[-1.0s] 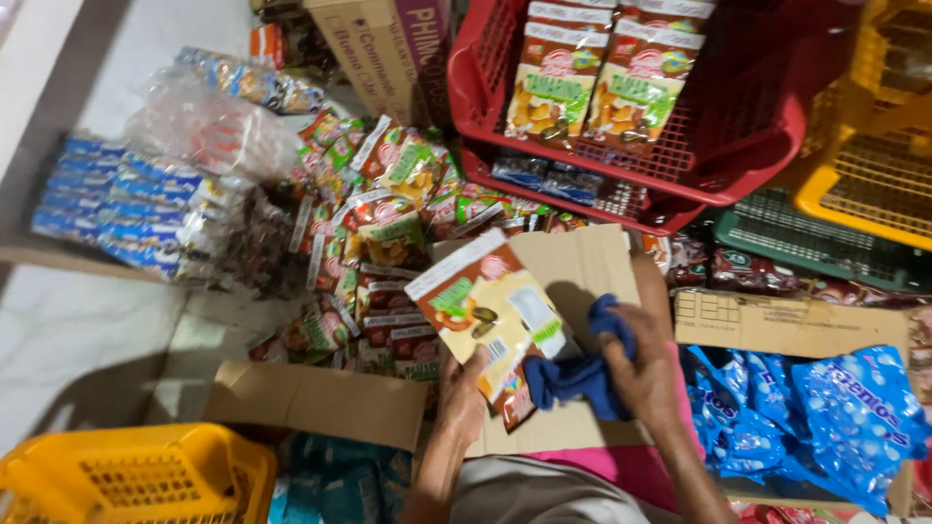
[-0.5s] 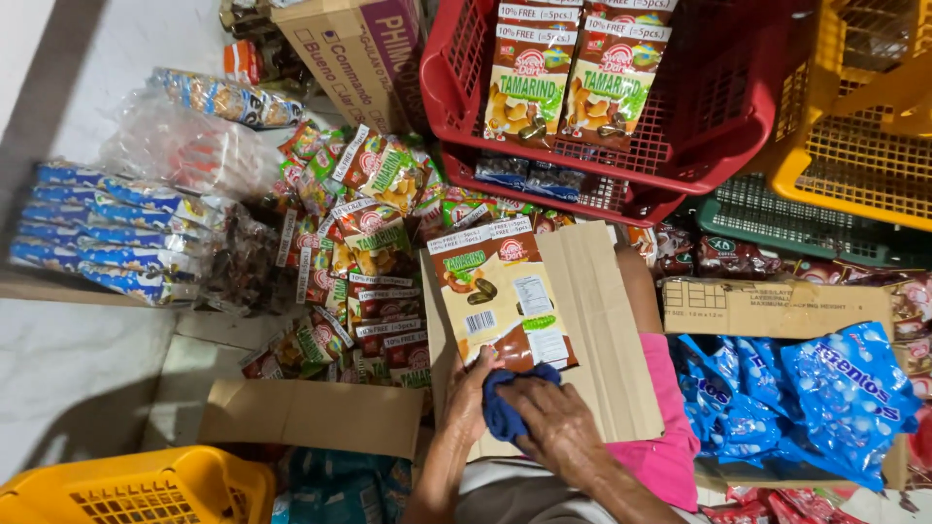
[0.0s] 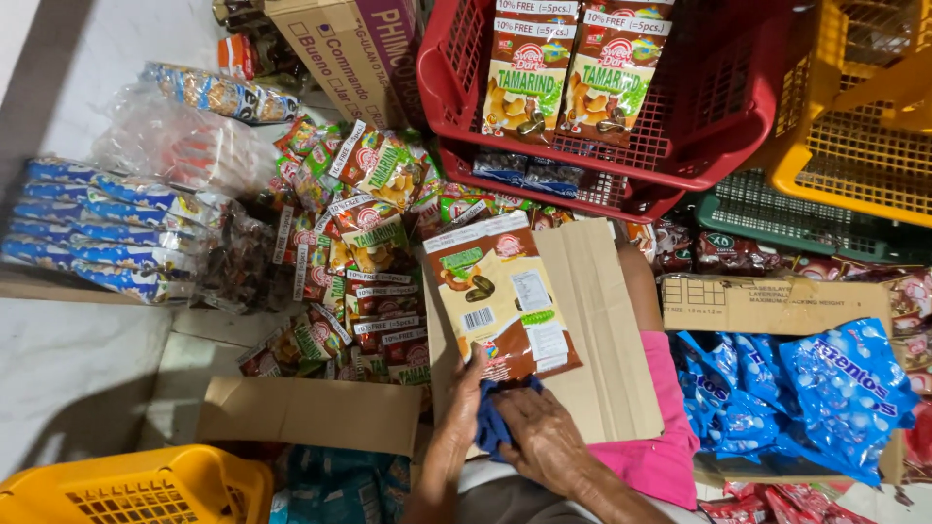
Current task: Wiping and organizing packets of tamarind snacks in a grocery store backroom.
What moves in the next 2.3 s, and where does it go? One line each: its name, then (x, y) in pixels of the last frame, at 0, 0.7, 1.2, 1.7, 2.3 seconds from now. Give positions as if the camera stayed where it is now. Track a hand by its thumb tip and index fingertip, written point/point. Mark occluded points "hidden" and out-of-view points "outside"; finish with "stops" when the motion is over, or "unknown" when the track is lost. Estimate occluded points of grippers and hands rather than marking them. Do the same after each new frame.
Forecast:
tamarind snack packet: (499, 298) (494, 298) (490, 304) (492, 309) (517, 327)
dark blue cloth: (498, 412) (512, 390) (540, 361) (538, 388) (525, 320)
left hand: (480, 349)/(486, 336) (471, 353)/(485, 338) (478, 358)/(489, 341) (479, 362)/(491, 343) (488, 364)/(506, 354)
right hand: (510, 441)/(498, 396) (521, 420)/(495, 386) (549, 394)/(553, 345) (548, 413)/(551, 367) (534, 348)/(532, 313)

